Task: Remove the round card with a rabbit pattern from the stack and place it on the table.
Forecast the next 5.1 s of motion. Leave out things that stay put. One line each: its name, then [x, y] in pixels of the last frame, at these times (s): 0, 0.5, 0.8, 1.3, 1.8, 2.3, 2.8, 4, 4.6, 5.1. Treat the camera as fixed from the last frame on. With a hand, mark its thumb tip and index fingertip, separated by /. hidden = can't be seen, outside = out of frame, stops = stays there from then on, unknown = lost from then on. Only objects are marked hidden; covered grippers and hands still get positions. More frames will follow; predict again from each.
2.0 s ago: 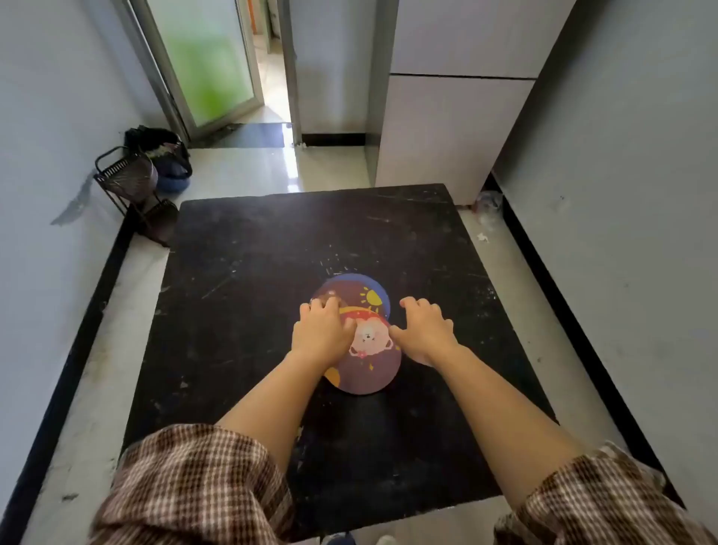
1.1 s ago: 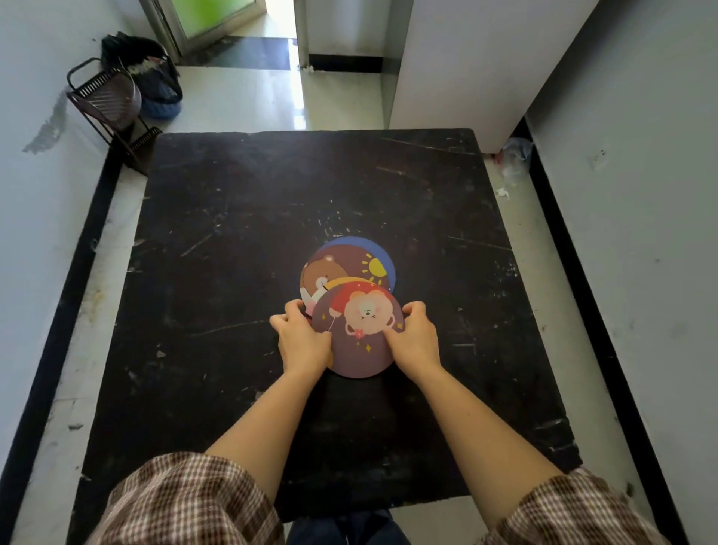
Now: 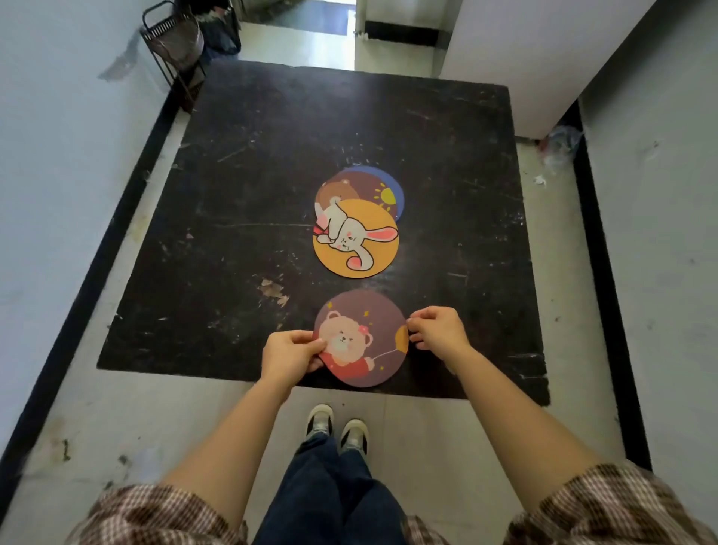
purple round card with pink bear and balloon: [361, 338] [346, 338] [345, 339] [344, 339] [343, 340] [337, 344] stops
left hand: [323, 343]/[322, 338] [318, 356]/[299, 343] [307, 347]/[294, 342] [307, 350]/[295, 346] [311, 347]/[292, 326] [393, 318]/[390, 296] [522, 315]/[506, 298] [459, 202]/[437, 201] [387, 225]/[361, 219] [349, 222]/[320, 202]
right hand: [409, 322]/[408, 321] [390, 325]/[391, 318] [395, 329]/[390, 321] [393, 332]/[387, 323] [389, 337]/[386, 324] [434, 323]/[442, 309] [565, 325]/[564, 306] [487, 180]/[475, 169] [420, 195]/[401, 191] [389, 200]/[384, 207]

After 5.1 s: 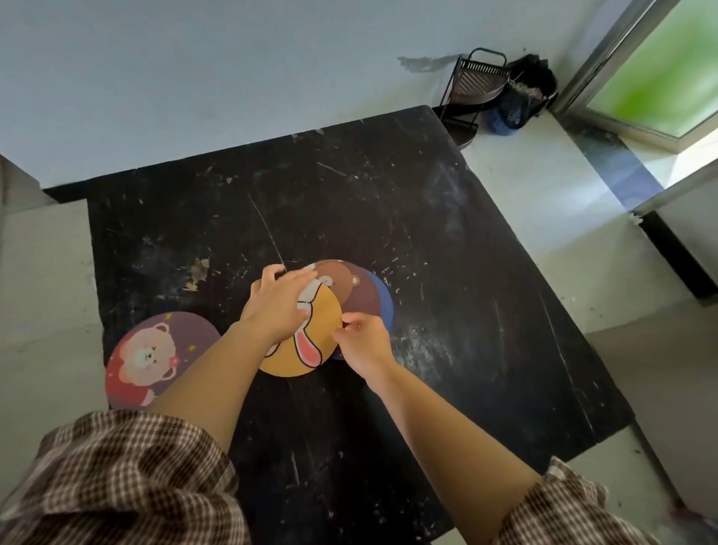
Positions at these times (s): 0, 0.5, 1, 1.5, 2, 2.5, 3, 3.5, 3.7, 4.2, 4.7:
yellow round card with rabbit: [294, 326] [297, 334] [383, 352] [430, 434] [426, 449] [425, 460] [423, 465] [419, 470] stops
left hand: [305, 306]/[312, 266] [322, 294]/[325, 288] [346, 326]/[343, 315] [391, 454]/[386, 454] [414, 505]/[407, 506] [424, 525]/[423, 543] [380, 499]/[366, 477] [371, 501]/[356, 479] [373, 500]/[358, 478] [405, 470]/[384, 440] [530, 396]/[507, 370]
right hand: [341, 336]/[338, 335] [339, 331]/[336, 326] [432, 366]/[428, 358] [464, 402]/[463, 391] [484, 447]/[477, 417] [478, 449]/[468, 423] [472, 446]/[463, 430] [469, 459]/[465, 445] [468, 461]/[459, 442] [488, 458]/[484, 417] [578, 402]/[573, 367]

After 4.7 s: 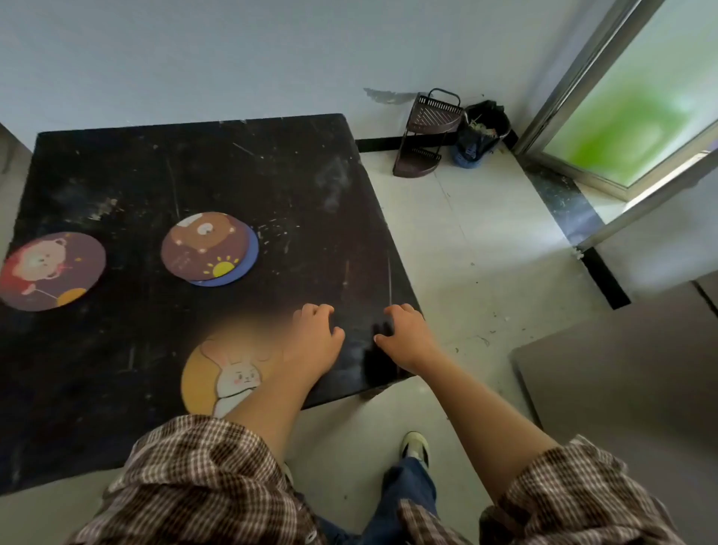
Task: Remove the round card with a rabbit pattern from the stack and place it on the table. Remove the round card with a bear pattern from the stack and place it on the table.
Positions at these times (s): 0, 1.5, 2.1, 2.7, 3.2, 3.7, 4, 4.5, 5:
brown round card with bear and sun: [205, 246] [205, 246] [205, 246] [207, 247] [217, 240] [271, 211] [318, 203] [342, 207] [346, 208]
left hand: [337, 324]/[329, 306] [331, 241]/[309, 241] [292, 238]/[270, 249] [242, 247]/[219, 266] [235, 251]/[213, 266] [291, 215]/[290, 220] [337, 210]/[325, 227] [358, 224]/[346, 241] [360, 231]/[352, 243]
right hand: [375, 333]/[385, 310] [344, 218]/[328, 207] [292, 219]/[268, 212] [218, 219]/[202, 212] [212, 209]/[213, 213] [292, 190]/[284, 193] [333, 177]/[327, 182] [353, 180]/[355, 182] [346, 178]/[350, 178]

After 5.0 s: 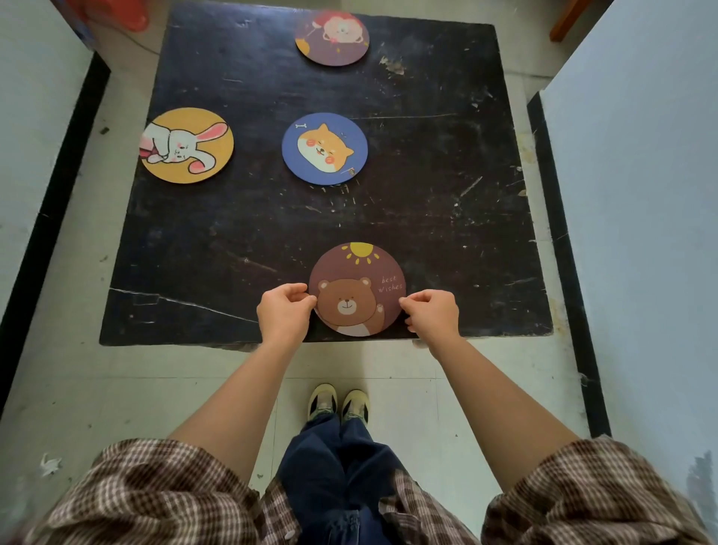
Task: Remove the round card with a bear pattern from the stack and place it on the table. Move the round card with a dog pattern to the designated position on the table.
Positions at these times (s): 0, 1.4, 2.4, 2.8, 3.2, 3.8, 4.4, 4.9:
left hand: [312, 294]/[303, 284] [354, 285]/[340, 263] [522, 277]/[495, 260] [491, 227]/[465, 219] [460, 203]/[433, 203] [419, 170]/[394, 182] [331, 159]/[305, 181] [344, 175]/[339, 184]
right hand: [404, 297]/[403, 302] [407, 295]/[414, 293] [553, 281]/[550, 263] [518, 220]/[511, 200] [480, 180]/[464, 164] [422, 140]/[398, 130] [361, 129]/[344, 118] [357, 124]/[349, 115]

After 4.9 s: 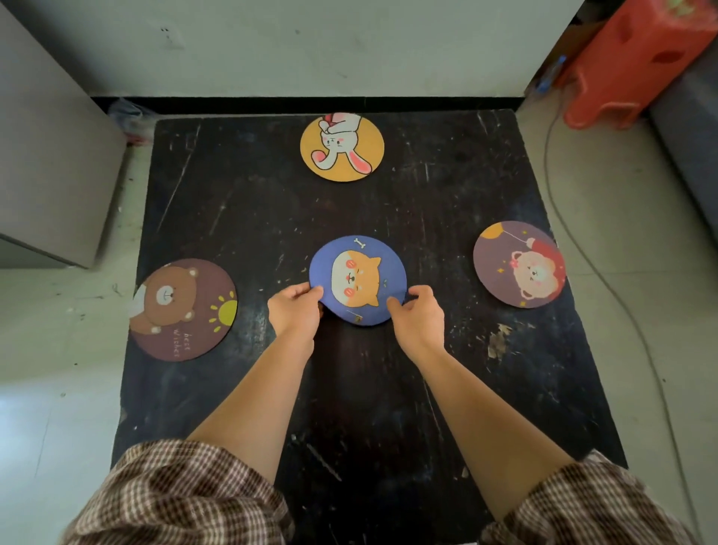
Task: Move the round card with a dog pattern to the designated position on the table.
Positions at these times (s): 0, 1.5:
blue round card with dog: [358, 280] [385, 474]
left hand: [319, 287]/[313, 284] [339, 508]/[330, 496]
right hand: [390, 296]/[407, 288] [438, 471]/[437, 445]

